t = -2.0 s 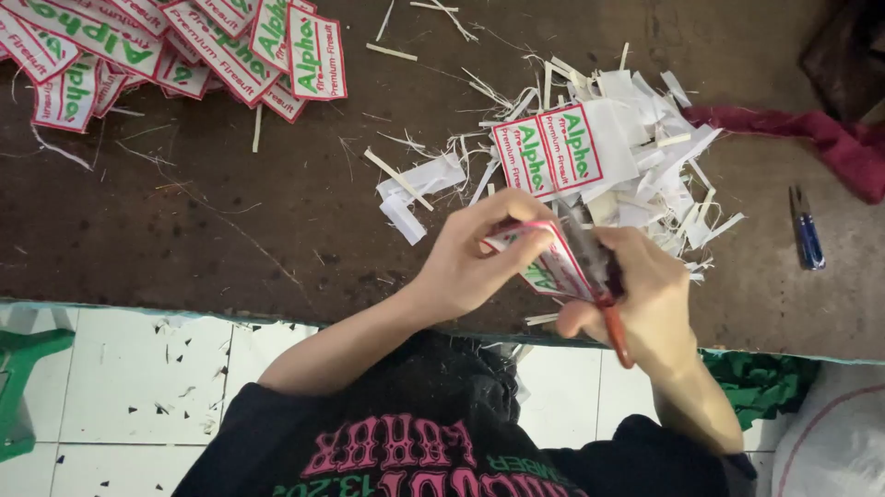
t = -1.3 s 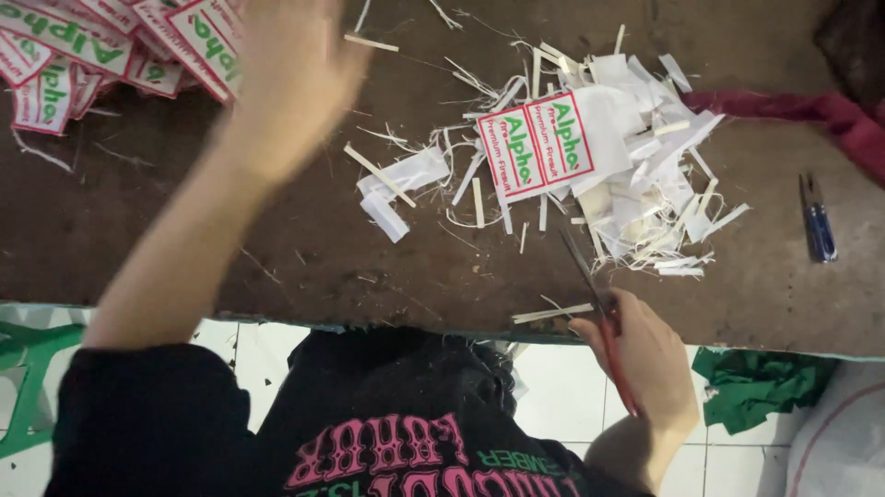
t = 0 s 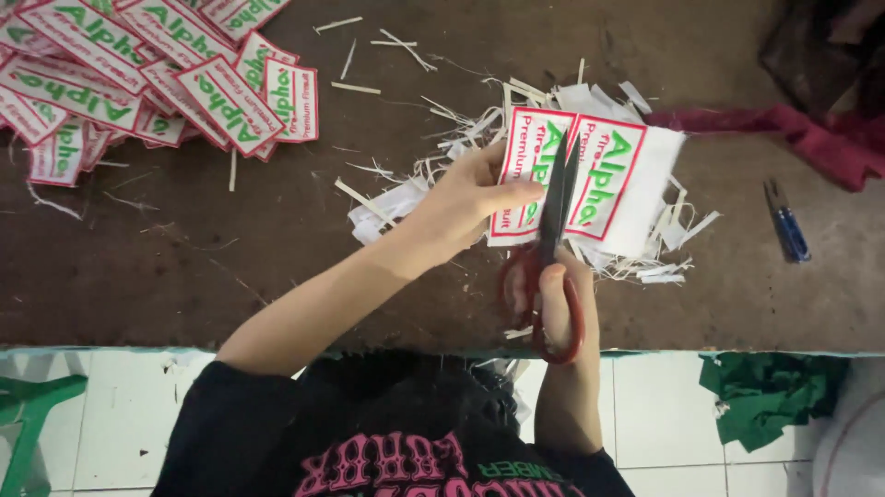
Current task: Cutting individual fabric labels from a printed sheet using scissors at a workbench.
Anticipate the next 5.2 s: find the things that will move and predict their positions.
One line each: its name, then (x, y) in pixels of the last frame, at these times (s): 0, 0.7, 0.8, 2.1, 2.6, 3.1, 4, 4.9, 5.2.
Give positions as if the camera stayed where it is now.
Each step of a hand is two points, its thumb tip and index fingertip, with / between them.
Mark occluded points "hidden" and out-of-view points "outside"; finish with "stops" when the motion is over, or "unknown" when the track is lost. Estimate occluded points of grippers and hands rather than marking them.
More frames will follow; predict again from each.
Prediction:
red-handled scissors: (548, 251) (543, 267) (544, 266) (534, 265) stops
red-bordered Alpha fabric label: (532, 173) (498, 105) (513, 117) (509, 137) (503, 136) (495, 134) (496, 137) (496, 153) (506, 158)
Alpha label with wide white margin: (613, 182) (620, 101) (630, 121) (612, 131) (606, 128) (598, 120) (599, 119) (592, 145) (600, 152)
left hand: (558, 198)/(557, 152) (502, 115)/(524, 113) (514, 127)/(536, 138) (517, 147)/(530, 153) (511, 147)/(524, 160) (506, 148)/(523, 154) (521, 157)/(529, 156) (533, 189)/(520, 195) (539, 197)/(521, 204)
right hand: (548, 250)/(502, 290) (563, 311)/(498, 244) (559, 307)/(500, 235) (557, 300)/(493, 248) (552, 293)/(494, 251) (528, 282)/(501, 273) (543, 290)/(503, 282) (548, 302)/(499, 284) (556, 309)/(502, 295)

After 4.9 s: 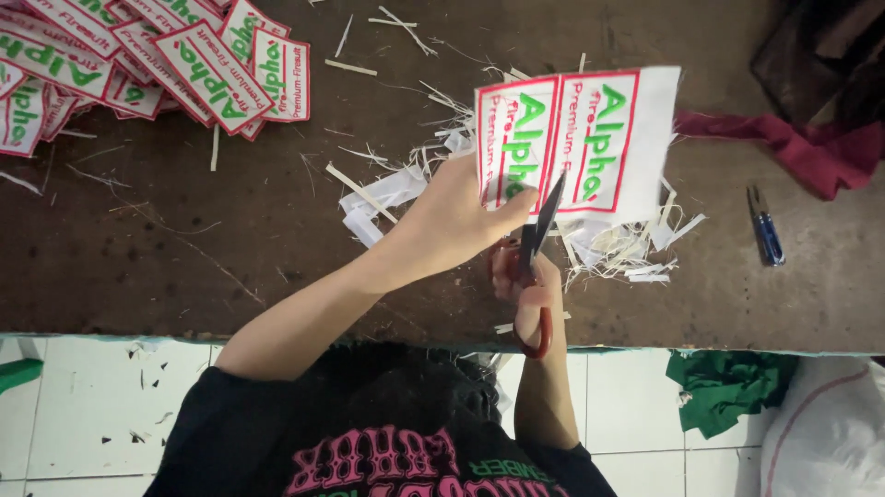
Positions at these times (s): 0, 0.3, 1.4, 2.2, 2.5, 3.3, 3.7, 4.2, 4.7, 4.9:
red-bordered Alpha fabric label: (514, 146) (524, 153) (521, 176) (513, 197) (517, 209) (509, 208) (511, 207) (510, 210) (509, 215) (505, 219)
Alpha label with wide white margin: (608, 144) (616, 152) (611, 174) (603, 185) (603, 204) (601, 209) (597, 205) (595, 207) stops
left hand: (547, 186)/(530, 191) (552, 194)/(531, 201) (550, 216)/(523, 222) (548, 200)/(538, 198) (546, 216)/(537, 214) (534, 216)/(528, 216) (540, 211)/(530, 213) (537, 209)/(529, 211) (537, 205)/(528, 205) (528, 204)/(518, 209)
right hand: (548, 301)/(495, 279) (557, 308)/(497, 290) (553, 304)/(499, 299) (552, 299)/(494, 293) (552, 309)/(493, 287) (527, 300)/(499, 253) (539, 296)/(483, 274) (536, 286)/(504, 287) (508, 270)/(486, 281) (543, 300)/(483, 275)

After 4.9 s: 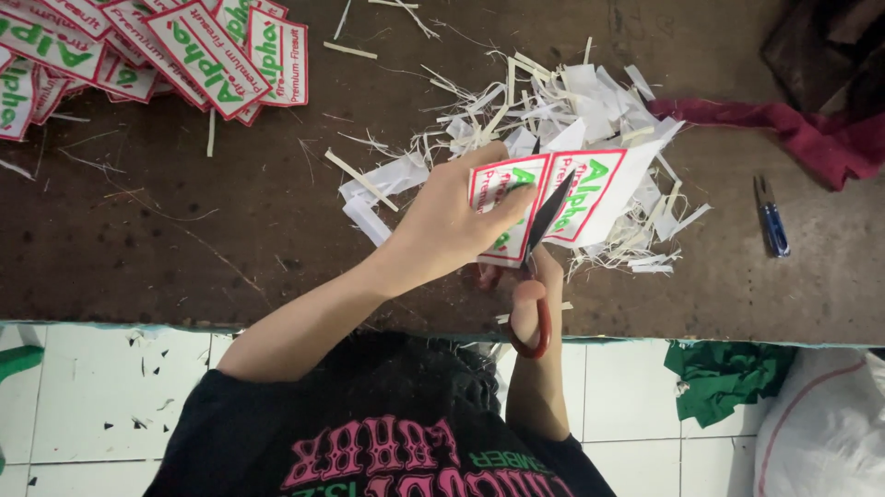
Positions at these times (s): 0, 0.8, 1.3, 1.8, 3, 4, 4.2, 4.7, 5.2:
red-handled scissors: (528, 262) (528, 261) (532, 261) (535, 260) (541, 245) (538, 263) (542, 258) (551, 244) (576, 238)
red-bordered Alpha fabric label: (505, 208) (509, 220) (510, 227) (509, 223) (510, 221) (500, 219) (508, 228) (517, 230) (515, 193)
Alpha label with wide white margin: (590, 196) (589, 219) (598, 229) (611, 221) (594, 196) (589, 214) (597, 221) (607, 217) (576, 196)
left hand: (529, 193)/(518, 198) (525, 202)/(512, 209) (530, 211)/(522, 215) (545, 196)/(534, 197) (545, 189)/(533, 194) (536, 193)/(519, 197) (549, 195)/(525, 203) (559, 205)/(539, 210) (512, 145)/(524, 152)
right hand: (543, 291)/(482, 265) (548, 295)/(488, 271) (541, 274)/(490, 271) (545, 293)/(501, 245) (562, 276)/(519, 221) (570, 291)/(490, 270) (574, 281)/(498, 272) (593, 261)/(516, 264) (534, 234)/(545, 199)

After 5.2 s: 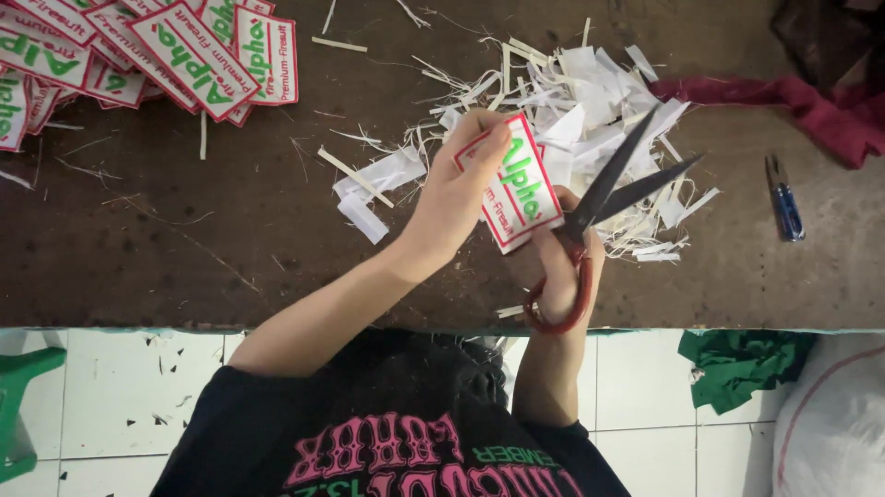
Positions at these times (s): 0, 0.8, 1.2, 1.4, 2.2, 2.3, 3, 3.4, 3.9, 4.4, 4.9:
red-handled scissors: (577, 228) (585, 239) (535, 266) (536, 268) (533, 266) (533, 266) (531, 260) (538, 258) (537, 255) (532, 255) (530, 255)
red-bordered Alpha fabric label: (512, 184) (505, 212) (478, 182) (475, 189) (477, 197) (478, 197) (483, 208) (489, 214) (490, 224) (482, 223) (478, 222)
Alpha label with wide white margin: (563, 189) (503, 156) stops
left hand: (506, 135)/(520, 141) (535, 225)/(538, 211) (533, 211)/(538, 188) (523, 201)/(537, 184) (517, 194)/(547, 190) (518, 196)/(547, 190) (516, 206)/(548, 198) (528, 218)/(549, 206) (531, 238)/(535, 215) (536, 248)/(535, 222) (530, 251)/(535, 223)
right hand: (533, 225)/(544, 188) (564, 230)/(569, 210) (567, 318)/(489, 255) (564, 328)/(489, 266) (565, 326)/(485, 252) (563, 323)/(487, 257) (551, 304)/(497, 280) (567, 298)/(508, 265) (550, 295)/(505, 256) (533, 271)/(498, 261) (522, 293)/(498, 265)

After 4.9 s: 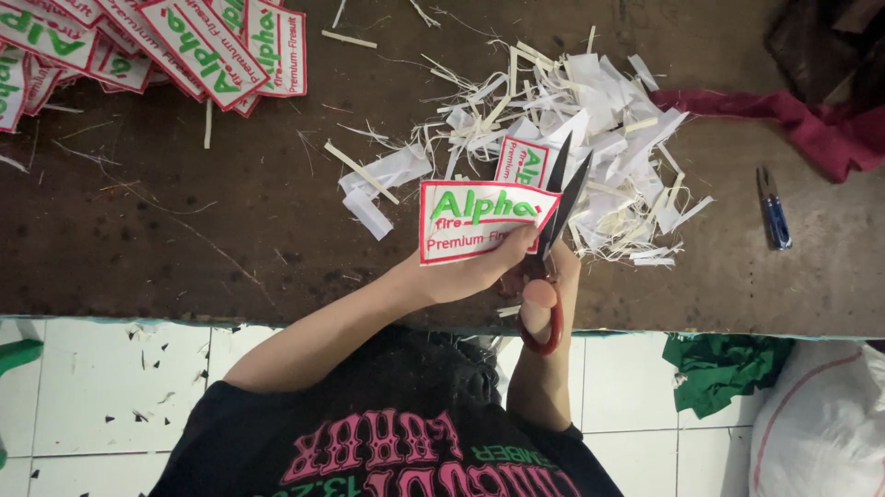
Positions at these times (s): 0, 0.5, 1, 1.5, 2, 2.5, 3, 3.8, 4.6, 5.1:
red-handled scissors: (541, 254) (550, 250) (582, 245) (577, 270) (601, 256) (583, 271) (583, 268) (585, 273) (612, 259) (553, 275)
red-bordered Alpha fabric label: (484, 221) (478, 212) (493, 237) (513, 252) (519, 243) (523, 259) (523, 257) (526, 248) (515, 186) (512, 144)
left hand: (535, 251)/(540, 223) (525, 249)/(533, 220) (531, 273)/(538, 206) (529, 237)/(537, 218) (531, 218)/(547, 209) (538, 236)/(549, 227) (536, 231)/(543, 232) (519, 202)/(523, 192) (529, 211)/(510, 251) (550, 191)/(527, 209)
right hand: (535, 290)/(505, 264) (559, 266)/(518, 244) (532, 243)/(547, 207) (557, 260)/(553, 231) (535, 277)/(612, 203) (525, 318)/(587, 224) (525, 313)/(584, 226) (544, 289)/(553, 260) (587, 263)/(568, 218) (574, 332)/(510, 254)

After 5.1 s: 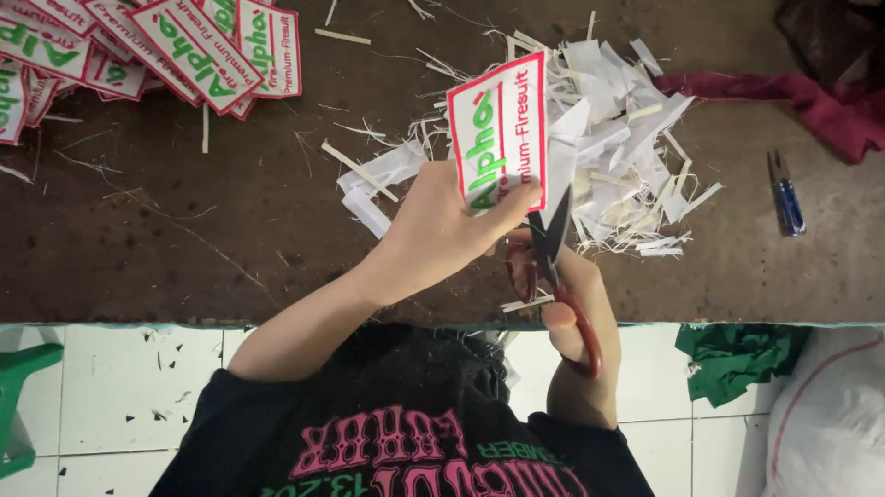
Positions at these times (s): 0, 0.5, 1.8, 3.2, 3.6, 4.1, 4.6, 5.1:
red-handled scissors: (549, 271) (543, 268) (535, 268) (525, 273) stops
red-bordered Alpha fabric label: (499, 138) (507, 146) (503, 174) (492, 193) (486, 186) (494, 194) (494, 201) (495, 202)
left hand: (540, 186)/(518, 204) (538, 191)/(511, 215) (536, 225)/(514, 242) (513, 206)/(505, 215) (512, 208)/(508, 206) (511, 212)/(508, 206) (510, 217)/(506, 210) (515, 214)/(513, 213)
right hand: (569, 328)/(506, 249) (557, 330)/(503, 273) (524, 307)/(500, 291) (537, 324)/(484, 281) (526, 310)/(478, 272) (521, 316)/(482, 271) (532, 320)/(492, 278) (527, 322)/(481, 285)

